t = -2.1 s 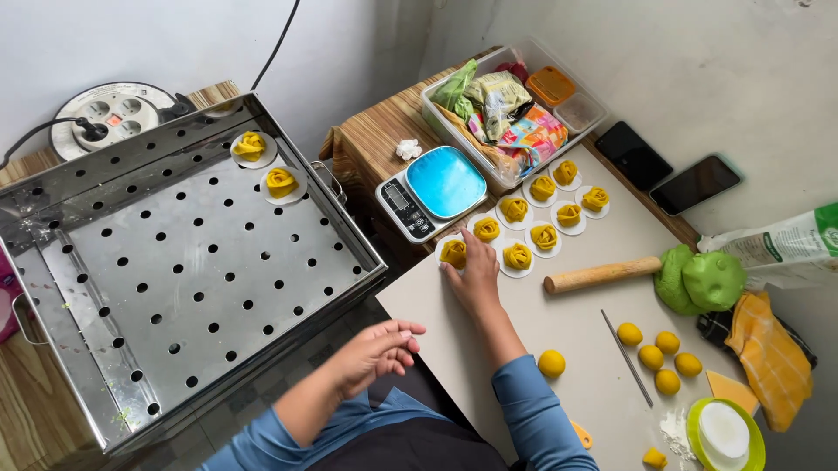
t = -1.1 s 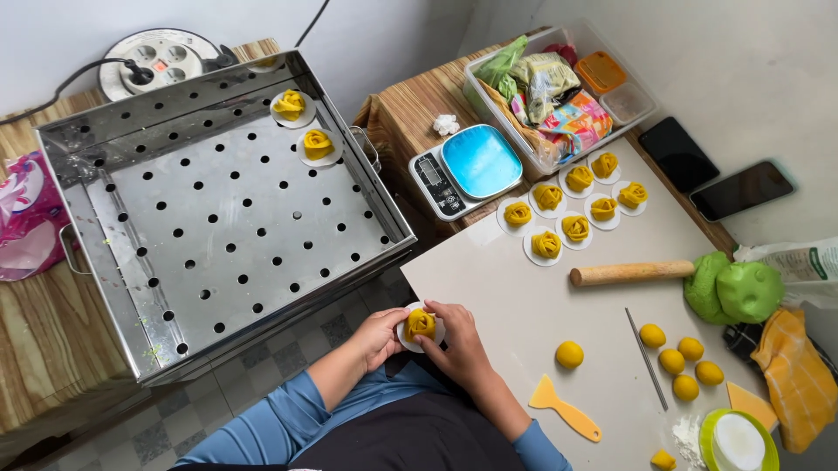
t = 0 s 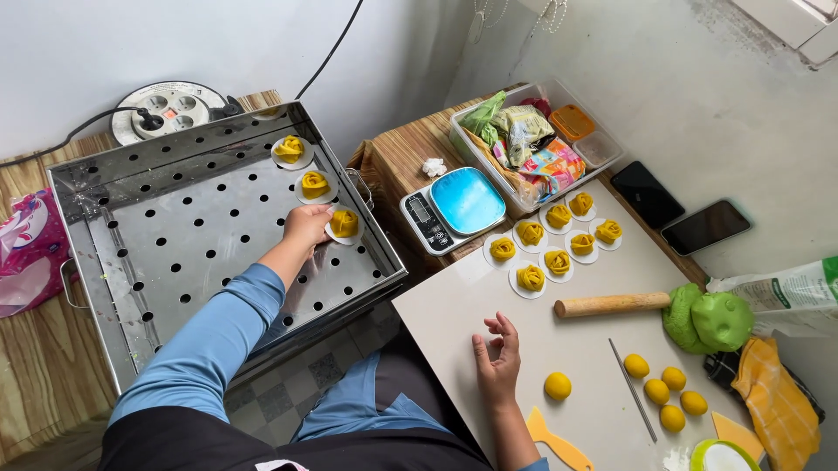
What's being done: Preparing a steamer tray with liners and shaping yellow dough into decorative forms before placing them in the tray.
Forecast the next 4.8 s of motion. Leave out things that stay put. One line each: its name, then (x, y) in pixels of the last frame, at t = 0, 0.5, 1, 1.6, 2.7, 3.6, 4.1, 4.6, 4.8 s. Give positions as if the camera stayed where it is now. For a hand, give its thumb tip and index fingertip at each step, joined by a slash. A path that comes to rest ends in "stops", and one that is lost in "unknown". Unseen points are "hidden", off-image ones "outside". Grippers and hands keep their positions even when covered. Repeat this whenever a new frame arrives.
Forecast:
yellow dough rose on paper liner: (529, 279) (529, 279) (529, 279) (516, 282) (430, 349) (364, 264) stops
left hand: (332, 211)/(332, 207) (326, 211)/(328, 205) (340, 217)/(345, 212) (382, 280)/(389, 275) (412, 333)/(425, 335) (349, 264)/(354, 262) (343, 272)/(336, 256) (417, 333)/(426, 322) (428, 355)/(437, 352)
right hand: (477, 339)/(498, 316) (477, 339)/(496, 315) (485, 331)/(491, 315) (506, 287)/(523, 266) (424, 366)/(443, 330) (500, 344)/(527, 324) (499, 343)/(523, 323) (496, 274)/(513, 248) (487, 266)/(502, 238)

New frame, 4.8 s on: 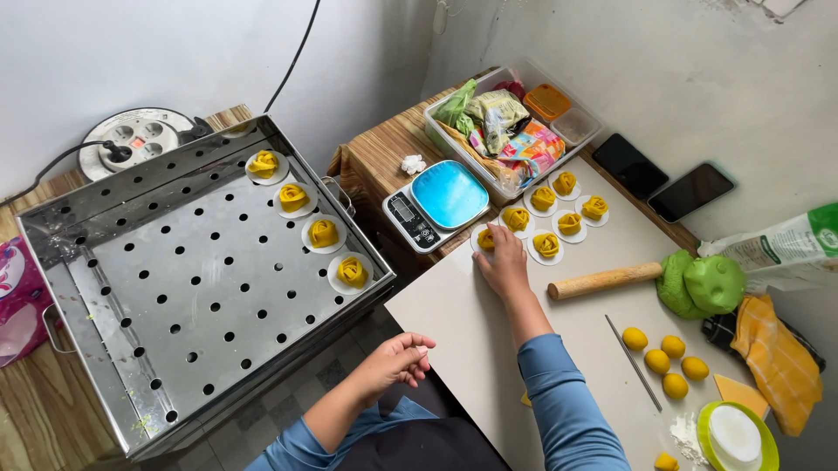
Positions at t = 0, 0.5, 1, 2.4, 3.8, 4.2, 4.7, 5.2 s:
yellow dough rose on paper liner: (487, 239) (447, 318) (419, 363) (228, 188) (219, 189) stops
yellow dough rose on paper liner: (546, 245) (546, 245) (546, 245) (546, 245) (546, 245) (548, 243) (501, 277) (427, 368)
left hand: (424, 351)/(434, 347) (405, 333)/(405, 335) (409, 345)/(420, 349) (204, 192)/(205, 181) (242, 185)/(242, 178) (397, 312)/(414, 311) (414, 352)/(425, 356) (415, 351)/(433, 359)
right hand: (477, 254)/(488, 225) (450, 332)/(455, 297) (420, 378)/(427, 343) (459, 339)/(473, 310) (460, 335)/(467, 310) (535, 245)/(555, 222) (494, 284)/(502, 252) (422, 380)/(418, 340)

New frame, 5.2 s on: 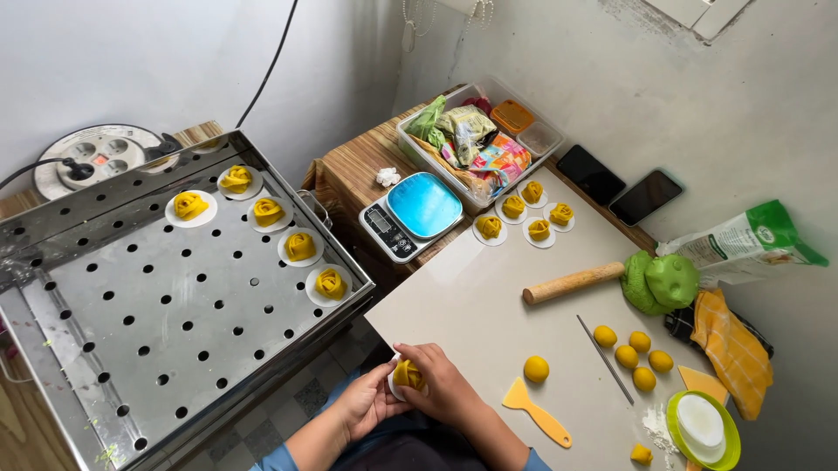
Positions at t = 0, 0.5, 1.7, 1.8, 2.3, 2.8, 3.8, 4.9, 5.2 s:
yellow dough rose on paper liner: (407, 375) (315, 290) (223, 239) stops
yellow dough rose on paper liner: (488, 228) (488, 228) (488, 228) (488, 228) (488, 228) (488, 227) (403, 361) (268, 270) (258, 272)
left hand: (395, 359)/(414, 367) (293, 287)/(312, 281) (197, 242)/(194, 234) (195, 242)/(192, 234) (193, 244)/(189, 232) (371, 330)/(377, 320) (384, 351)/(388, 349) (244, 266)/(253, 264) (239, 265)/(240, 264)
right hand: (403, 387)/(398, 347) (470, 335)/(492, 304) (472, 334)/(488, 308) (472, 334)/(488, 308) (472, 333)/(485, 309) (475, 248)/(492, 225) (401, 375)/(402, 348) (441, 345)/(456, 316) (441, 344)/(456, 316)

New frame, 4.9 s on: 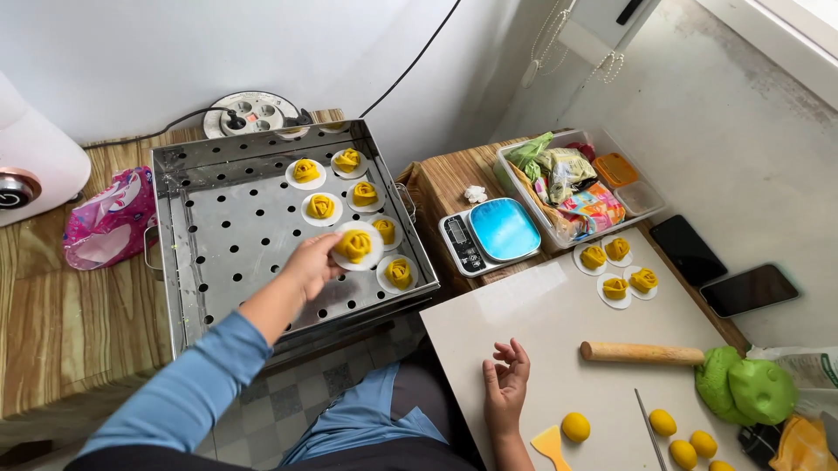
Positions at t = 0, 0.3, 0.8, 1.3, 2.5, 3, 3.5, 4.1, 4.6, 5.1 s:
yellow dough rose on paper liner: (356, 245) (345, 245) (343, 248) stops
yellow dough rose on paper liner: (615, 289) (615, 289) (615, 289) (615, 289) (620, 285) (582, 294) (514, 355) stops
left hand: (341, 234)/(346, 235) (333, 233)/(333, 234) (328, 238)/(332, 235) (321, 239)/(321, 233) (507, 328)/(515, 328) (509, 327)/(515, 327) (516, 340)/(521, 331) (517, 360)/(522, 350) stops
right hand: (490, 365)/(512, 342) (491, 364)/(512, 342) (490, 364)/(511, 342) (491, 365)/(512, 343) (608, 280)/(644, 269) (570, 291)/(596, 274) (507, 369)/(534, 342) (523, 363)/(529, 357) (525, 365)/(534, 352) (533, 365)/(542, 351)

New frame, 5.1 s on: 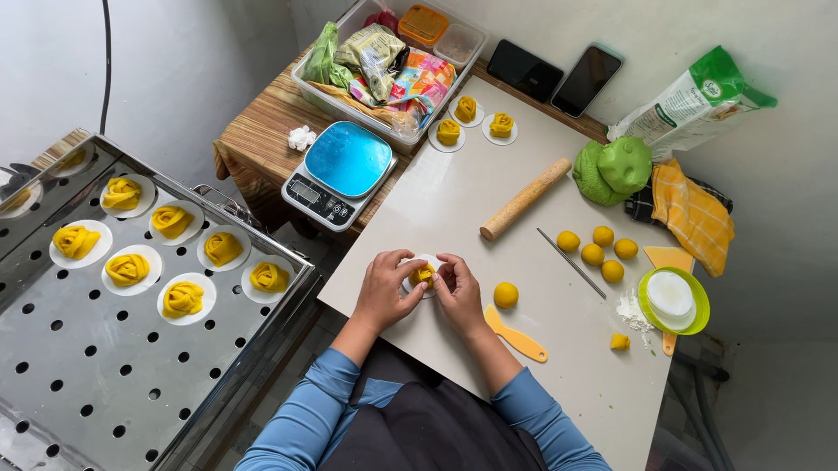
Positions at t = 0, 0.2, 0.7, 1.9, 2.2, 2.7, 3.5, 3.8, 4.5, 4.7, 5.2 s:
right hand: (436, 275)/(437, 257) (438, 274)/(439, 256) (435, 274)/(435, 262) (430, 253)/(432, 263) (432, 251)/(433, 262) (426, 285)/(426, 275) (428, 287)/(425, 285) (436, 283)/(433, 278) (440, 278)/(438, 274) (433, 265)/(435, 269) (435, 261)/(436, 269)

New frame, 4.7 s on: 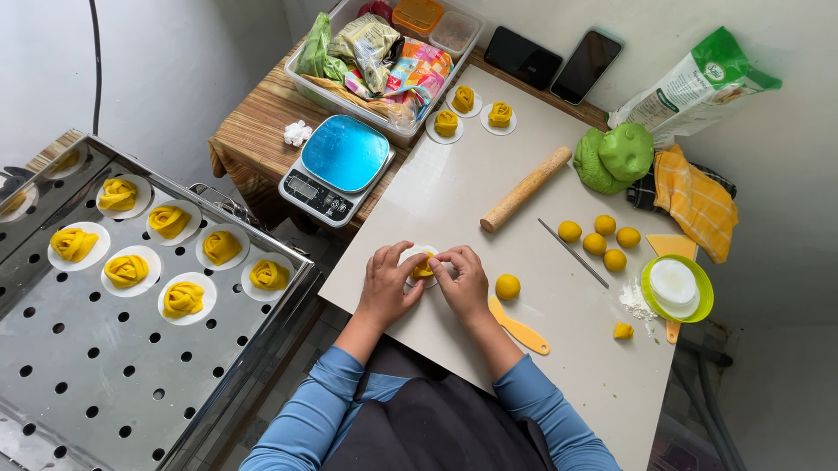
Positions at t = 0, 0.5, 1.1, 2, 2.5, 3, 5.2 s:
yellow dough rose on paper liner: (422, 266) (422, 265) (426, 197) (432, 152) (433, 145) stops
yellow dough rose on paper liner: (499, 115) (499, 115) (499, 115) (499, 115) (499, 115) (499, 115) (473, 156)
left hand: (421, 283)/(424, 258) (422, 282)/(424, 260) (428, 212)/(413, 174) (438, 177)/(423, 149) (450, 208)/(440, 175) (461, 211)/(458, 180) (477, 195)/(473, 170)
right hand: (432, 259)/(434, 262) (434, 254)/(435, 262) (523, 268)/(521, 264) (772, 295)/(762, 294) unknown

